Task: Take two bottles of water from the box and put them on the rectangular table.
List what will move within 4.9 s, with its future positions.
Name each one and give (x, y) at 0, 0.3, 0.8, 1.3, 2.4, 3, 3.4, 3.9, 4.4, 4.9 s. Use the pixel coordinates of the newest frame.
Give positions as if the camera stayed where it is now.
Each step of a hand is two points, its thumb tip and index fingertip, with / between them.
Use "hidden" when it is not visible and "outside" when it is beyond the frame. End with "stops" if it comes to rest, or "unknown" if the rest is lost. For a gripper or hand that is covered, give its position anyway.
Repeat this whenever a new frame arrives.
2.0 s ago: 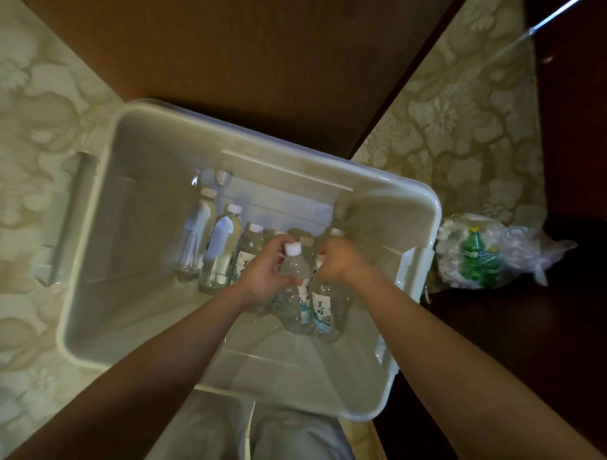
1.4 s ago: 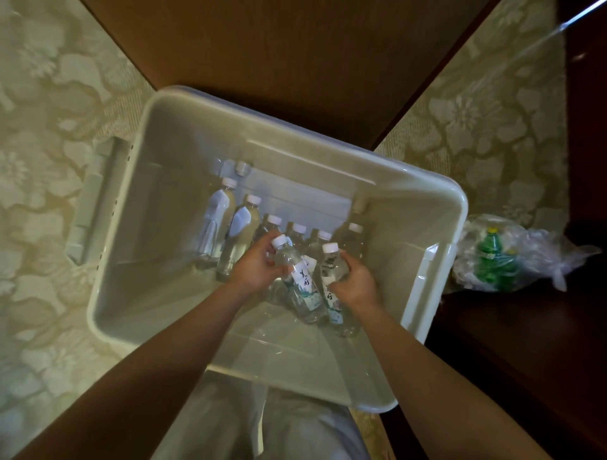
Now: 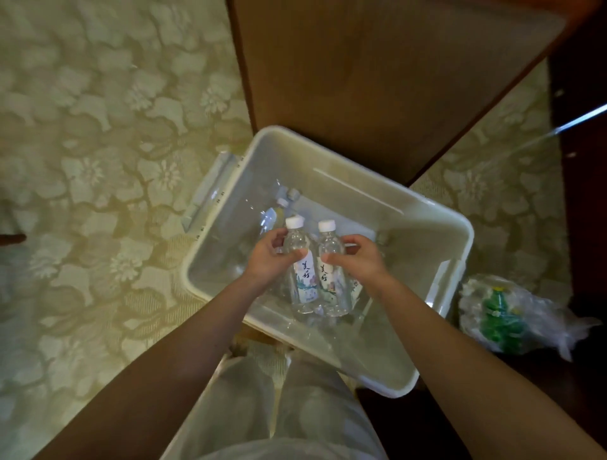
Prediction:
clear water bottle with white cap: (302, 267) (236, 274) outside outside outside outside outside outside outside outside
clear water bottle with white cap: (332, 270) (289, 261) outside outside outside outside outside outside outside outside
left hand: (304, 252)/(287, 234) (241, 246)/(227, 219) outside outside outside outside outside outside outside outside
right hand: (322, 261)/(337, 245) (269, 255)/(285, 228) outside outside outside outside outside outside outside outside

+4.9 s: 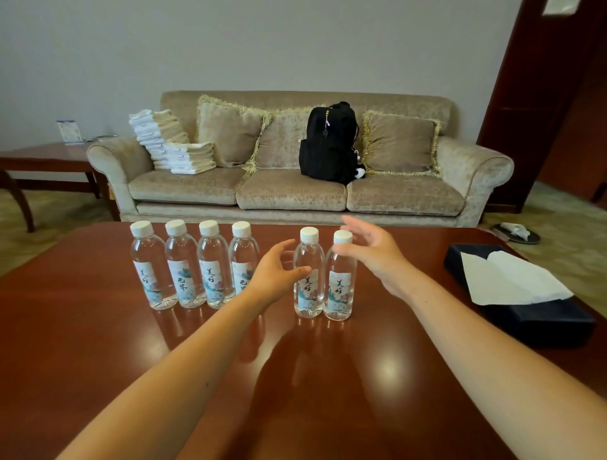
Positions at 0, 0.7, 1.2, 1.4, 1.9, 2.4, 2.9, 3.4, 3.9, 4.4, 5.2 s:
clear water bottle with white cap: (308, 275) (307, 274) (280, 270) (277, 268) stops
clear water bottle with white cap: (340, 277) (340, 277) (340, 277) (340, 277) (340, 277) (338, 277) (309, 270) (306, 268) stops
left hand: (311, 269)/(294, 239) (294, 304)/(290, 265) (258, 311)/(271, 268) (255, 310)/(268, 268) (280, 304)/(282, 277) (316, 307)/(323, 283) (297, 307)/(302, 277) (297, 304)/(298, 273) (286, 356)/(282, 327) (289, 364)/(284, 336) (287, 368)/(280, 344)
right hand: (333, 248)/(339, 216) (301, 236)/(303, 239) (274, 233)/(280, 236) (270, 233)/(277, 236) (290, 234)/(292, 215) (333, 247)/(333, 246) (305, 236)/(306, 239) (299, 237)/(301, 231) (314, 338)/(318, 308) (306, 355)/(307, 331) (311, 361)/(312, 340)

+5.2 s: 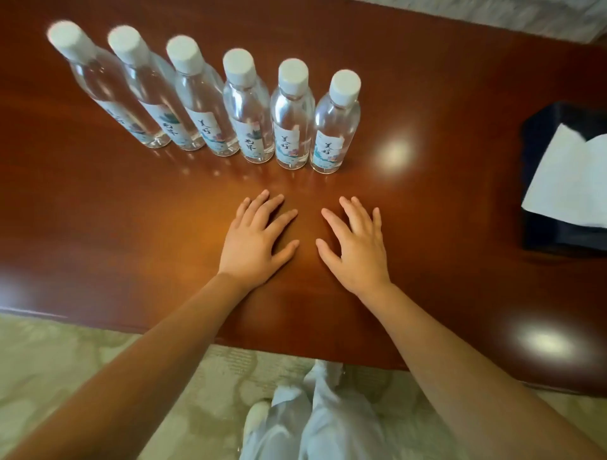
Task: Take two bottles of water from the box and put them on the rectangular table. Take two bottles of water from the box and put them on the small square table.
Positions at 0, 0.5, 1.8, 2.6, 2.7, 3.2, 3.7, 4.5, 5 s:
left hand: (296, 240)/(291, 210) (322, 277)/(310, 217) unknown
right hand: (320, 237)/(325, 210) (361, 288)/(365, 224) unknown

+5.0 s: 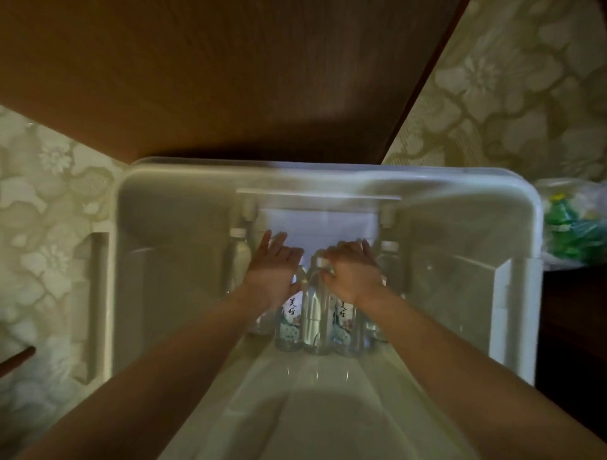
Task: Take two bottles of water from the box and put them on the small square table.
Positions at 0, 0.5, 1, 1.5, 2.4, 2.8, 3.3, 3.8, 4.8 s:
clear water bottle with white cap: (292, 311) (292, 311) (289, 321) (282, 327) outside hidden hidden outside outside
clear water bottle with white cap: (317, 309) (321, 310) (324, 317) (321, 319) outside outside outside outside outside
left hand: (294, 296)/(293, 260) (304, 295)/(305, 257) (298, 329)/(297, 283) (297, 333)/(278, 280) outside outside unknown
right hand: (321, 270)/(318, 258) (323, 281)/(319, 259) (322, 324)/(326, 289) (311, 330)/(334, 295) outside outside unknown

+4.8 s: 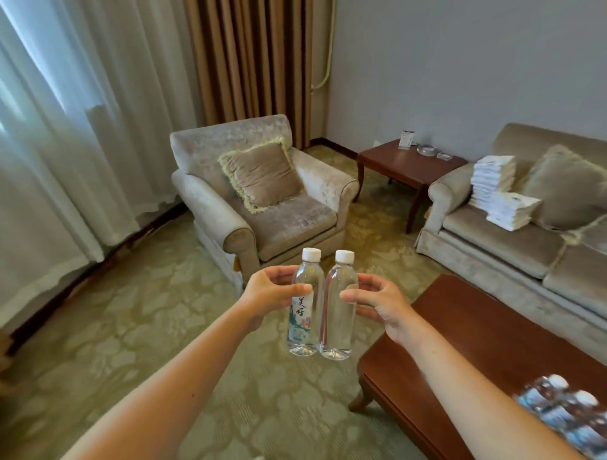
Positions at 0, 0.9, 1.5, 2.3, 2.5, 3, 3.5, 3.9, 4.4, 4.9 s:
clear water bottle with white cap: (306, 304) (320, 156) (366, 124) (401, 103) (406, 102) (399, 132) (396, 145) stops
clear water bottle with white cap: (339, 306) (335, 155) (378, 124) (410, 103) (414, 101) (405, 132) (402, 146) stops
left hand: (311, 290)/(303, 271) (323, 151)/(320, 148) (369, 121)/(368, 119) (402, 103)/(401, 100) (406, 103)/(405, 100) (399, 133)/(399, 129) (397, 145)/(396, 140) (397, 150)/(397, 140) (398, 155)/(395, 146) (396, 155)/(394, 147)
right hand: (341, 297)/(347, 279) (336, 156)/(341, 152) (379, 124)/(385, 123) (410, 105)/(413, 104) (413, 104)/(417, 102) (405, 135)/(409, 131) (401, 148)/(406, 144) (400, 152)/(406, 144) (399, 157)/(405, 150) (396, 155)/(404, 150)

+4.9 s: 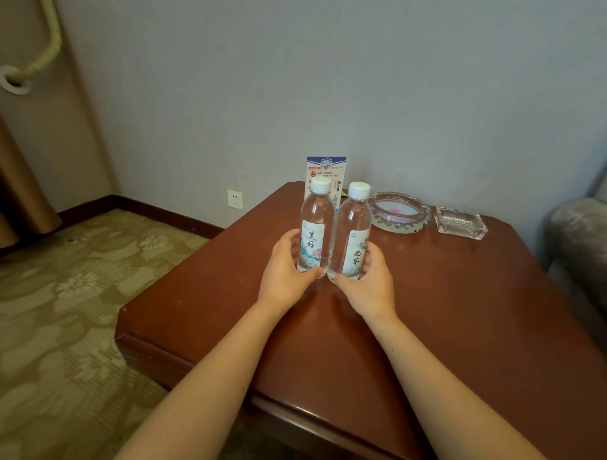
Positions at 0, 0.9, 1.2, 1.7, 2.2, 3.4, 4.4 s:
left hand: (324, 270)/(301, 230) (322, 270)/(302, 229) (327, 268)/(300, 225) (320, 309)/(307, 282) (316, 314)/(302, 288) unknown
right hand: (326, 274)/(354, 243) (327, 278)/(355, 246) (327, 279)/(365, 240) (336, 316)/(354, 283) (335, 320)/(351, 292) unknown

